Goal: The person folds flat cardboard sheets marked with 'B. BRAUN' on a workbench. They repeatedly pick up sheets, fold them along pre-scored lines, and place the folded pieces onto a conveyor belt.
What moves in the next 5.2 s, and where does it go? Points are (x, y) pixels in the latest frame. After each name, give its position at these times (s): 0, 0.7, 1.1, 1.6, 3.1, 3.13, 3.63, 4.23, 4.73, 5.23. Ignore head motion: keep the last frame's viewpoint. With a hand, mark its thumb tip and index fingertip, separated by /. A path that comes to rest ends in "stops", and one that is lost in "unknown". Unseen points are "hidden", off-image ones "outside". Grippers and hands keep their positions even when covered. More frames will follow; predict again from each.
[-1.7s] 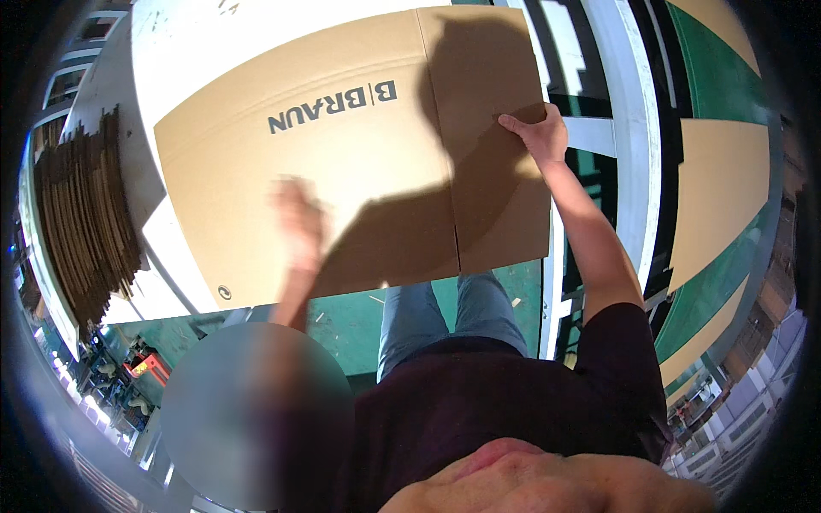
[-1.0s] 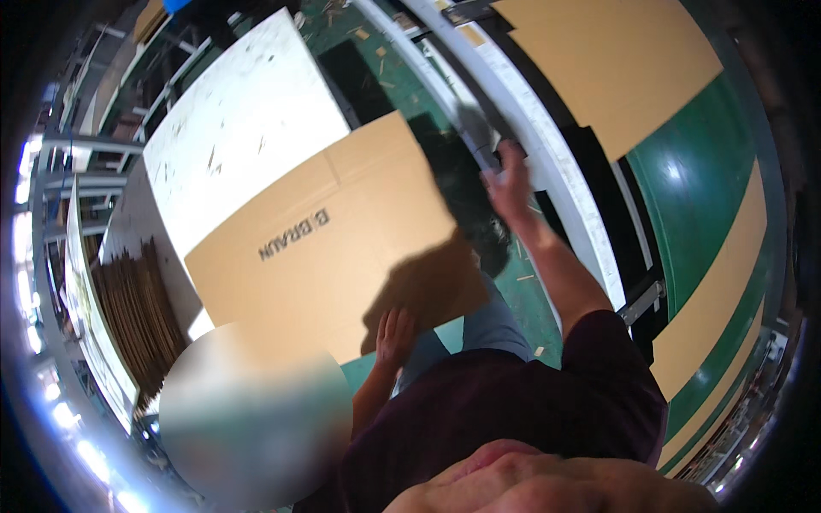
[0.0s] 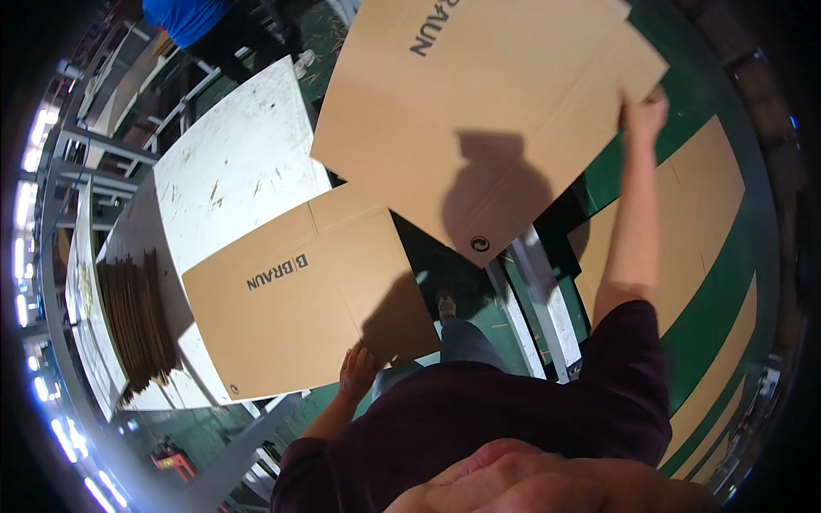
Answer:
B. Braun cardboard sheet: (308, 295) (244, 333) hidden hidden hidden hidden hidden hidden hidden hidden
B. Braun cardboard sheet: (481, 103) (334, 243) (311, 310) (316, 323) (327, 302) (329, 301) (324, 295) (325, 286) (311, 304) (309, 302)
left hand: (375, 365)/(373, 351) (379, 362)/(373, 347) (383, 377)/(382, 366) (382, 403)/(380, 397) (382, 369)/(360, 339) (380, 368)/(360, 339) (354, 352)/(338, 326) (340, 342)/(317, 319) (345, 335)/(322, 312) (345, 338)/(322, 314)
right hand: (629, 85)/(647, 96) (391, 276)/(388, 265) (330, 373)/(327, 370) (401, 359)/(398, 360) (384, 371)/(375, 365) (384, 372)/(375, 365) (343, 310)/(346, 300) (336, 296)/(339, 293) (354, 326)/(359, 316) (343, 300)/(349, 291)

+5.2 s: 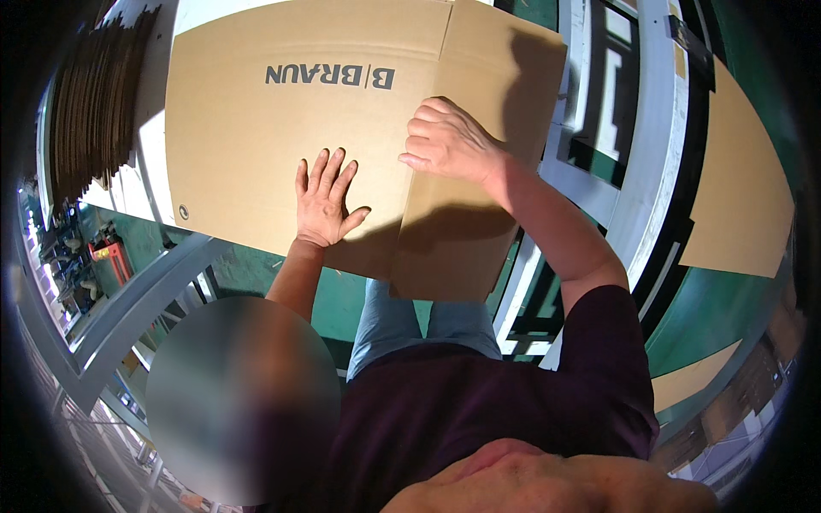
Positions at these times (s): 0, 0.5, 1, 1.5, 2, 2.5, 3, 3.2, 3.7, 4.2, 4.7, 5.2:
B. Braun cardboard sheet: (353, 141) (350, 142) (351, 170) (356, 157) (354, 142) (344, 156) (348, 145) (347, 146) (359, 127) (351, 122) stops
left hand: (370, 208)/(355, 161) (371, 211)/(353, 164) (371, 205)/(355, 157) (404, 224)/(402, 159) (409, 219)/(431, 154) (401, 217)/(426, 151) (402, 259)/(415, 215) (395, 270)/(405, 250) (377, 260)/(382, 243) (373, 263)/(380, 248) (374, 257)/(381, 240) (378, 259)/(384, 246)
right hand: (409, 163)/(428, 156) (406, 151)/(422, 146) (413, 171)/(419, 160) (483, 161)/(517, 137) (532, 175)/(547, 175) (485, 158)/(495, 154) (514, 195)/(535, 184) (516, 193)/(539, 181) (684, 233)/(706, 226) (778, 240)/(788, 235) (741, 157)/(737, 165) (736, 92)/(732, 85)

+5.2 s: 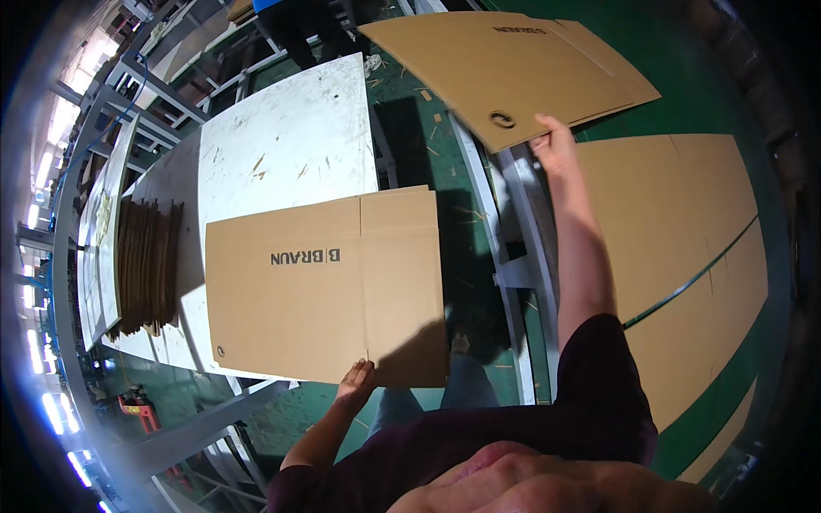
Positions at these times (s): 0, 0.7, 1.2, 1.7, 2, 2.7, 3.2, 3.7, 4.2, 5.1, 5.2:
B. Braun cardboard sheet: (520, 71) (349, 299) (347, 294) (341, 308) (327, 300) (319, 304) (326, 291) (329, 280) (325, 279) (244, 299) (233, 299)
B. Braun cardboard sheet: (706, 327) (706, 327) (706, 327) (706, 327) (706, 327) (706, 327) (706, 327) (634, 167) (627, 172) (452, 235) (416, 254)
left hand: (372, 382)/(373, 370) (381, 386)/(382, 373) (363, 415)/(364, 410) (362, 382)/(368, 372) (364, 384)/(370, 375) (368, 387)/(366, 375) (385, 374)/(385, 357) (371, 379)/(371, 363) (369, 373)/(370, 358) (378, 371)/(382, 360) (388, 373)/(390, 366)
right hand: (533, 114)/(531, 112) (328, 381)/(326, 369) (358, 382)/(353, 386) (502, 323)/(507, 313) (376, 323)/(382, 292) (383, 315)/(393, 294) (443, 283)/(465, 267) (611, 249)/(616, 230) (790, 222)/(791, 230) (408, 334)/(407, 321) (365, 366)/(360, 360)

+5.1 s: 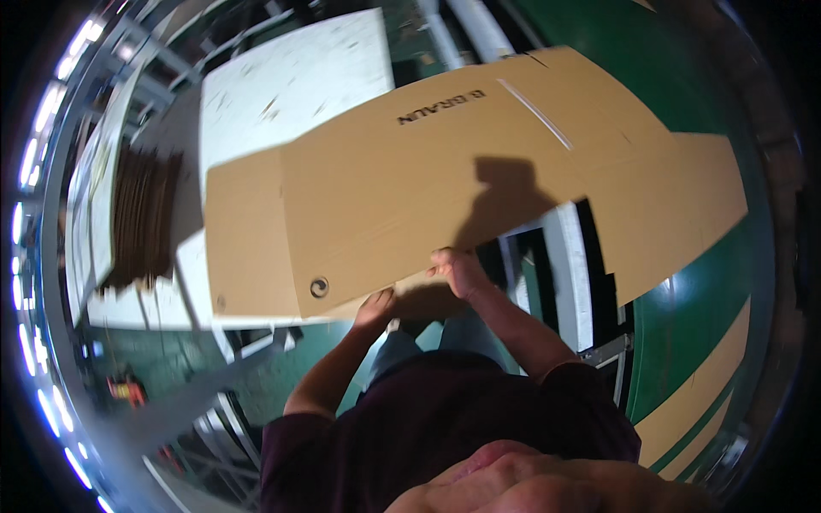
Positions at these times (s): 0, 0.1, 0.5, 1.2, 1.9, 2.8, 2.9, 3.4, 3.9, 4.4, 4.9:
B. Braun cardboard sheet: (468, 173) (400, 207) (317, 251) (343, 242) (341, 236) (367, 209) (364, 208) (374, 215) (365, 244) (378, 239) (249, 253)
B. Braun cardboard sheet: hidden hidden hidden (671, 308) (671, 308) (626, 109) (624, 101) (684, 122) (665, 227) (622, 230) (496, 240)
left hand: (392, 308)/(396, 296) (401, 311)/(403, 304) (409, 346)/(409, 345) (406, 312)/(409, 292) (418, 308)/(415, 292) (402, 313)/(400, 293) (401, 314)/(397, 295) (409, 306)/(406, 283) (411, 300)/(411, 275) (405, 303)/(403, 277) (409, 298)/(406, 281)
right hand: (438, 252)/(435, 241) (390, 289)/(384, 284) (307, 315)/(306, 324) (492, 251)/(495, 246) (415, 241)/(418, 231) (597, 155)/(602, 143) (591, 148)/(595, 137) (715, 231)/(717, 217) (781, 346)/(779, 346) (603, 287)/(606, 297) (451, 300)/(443, 286)

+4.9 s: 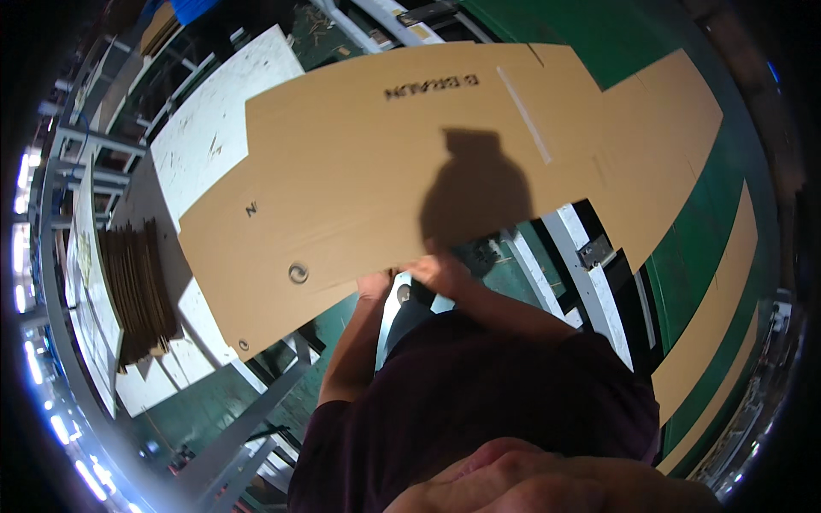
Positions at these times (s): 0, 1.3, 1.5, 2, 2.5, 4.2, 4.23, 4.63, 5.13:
B. Braun cardboard sheet: (430, 160) (341, 206) (335, 213) (310, 224) (311, 216) (345, 194) (342, 196) (332, 198) (297, 243)
B. Braun cardboard sheet: hidden (626, 143) (626, 143) (626, 143) (626, 143) (556, 36) (566, 28) (525, 72) (428, 50)
left hand: (393, 261)/(385, 247) (395, 273)/(394, 259) (396, 270)/(394, 258) (403, 268)/(396, 251) (407, 273)/(402, 252) (383, 271)/(375, 249) (382, 274)/(373, 252) (390, 271)/(382, 248) (398, 262)/(392, 243)
right hand: (423, 241)/(413, 233) (504, 155)/(510, 137) (486, 152)/(486, 130) (387, 220)/(388, 211) (424, 115)/(425, 124) (621, 141)/(626, 120) (632, 136)/(640, 115) (595, 108)/(608, 110) (465, 97)/(461, 95)

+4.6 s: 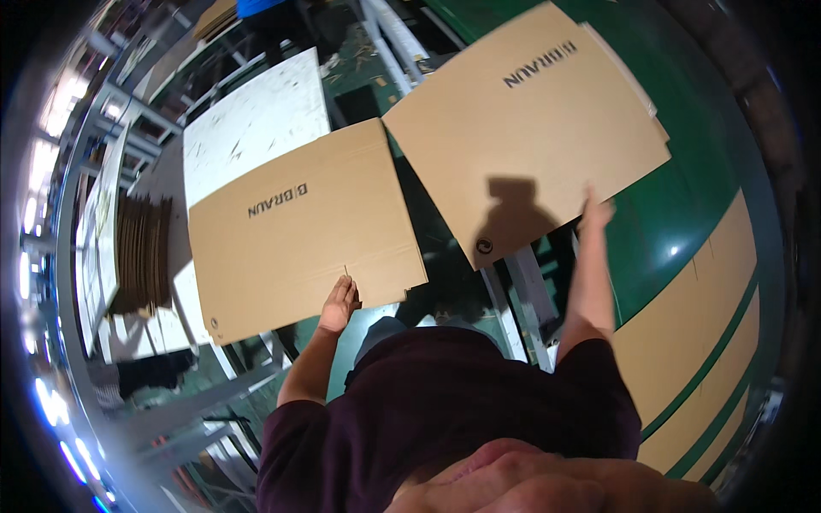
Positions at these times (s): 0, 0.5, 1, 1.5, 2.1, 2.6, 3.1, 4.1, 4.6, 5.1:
B. Braun cardboard sheet: (305, 231) (286, 254) hidden hidden hidden hidden hidden hidden hidden hidden
B. Braun cardboard sheet: (526, 135) (424, 105) (308, 240) (315, 239) (317, 243) (303, 247) (307, 252) (305, 251) (311, 251) (304, 236)
left hand: (356, 304)/(353, 282) (364, 299)/(361, 280) (379, 318)/(381, 306) (334, 353)/(336, 342) (361, 316)/(358, 300) (365, 319)/(358, 296) (214, 281)/(204, 283) (187, 266)/(193, 285) (301, 271)/(295, 257) (358, 317)/(357, 294)
right hand: (589, 180)/(605, 183) (447, 156)/(444, 154) (317, 313)/(314, 315) (323, 330)/(322, 338) (473, 219)/(481, 205) (357, 263)/(361, 251) (380, 205)/(397, 182) (385, 193)/(396, 182) (378, 186)/(406, 174) (433, 135)/(444, 117)

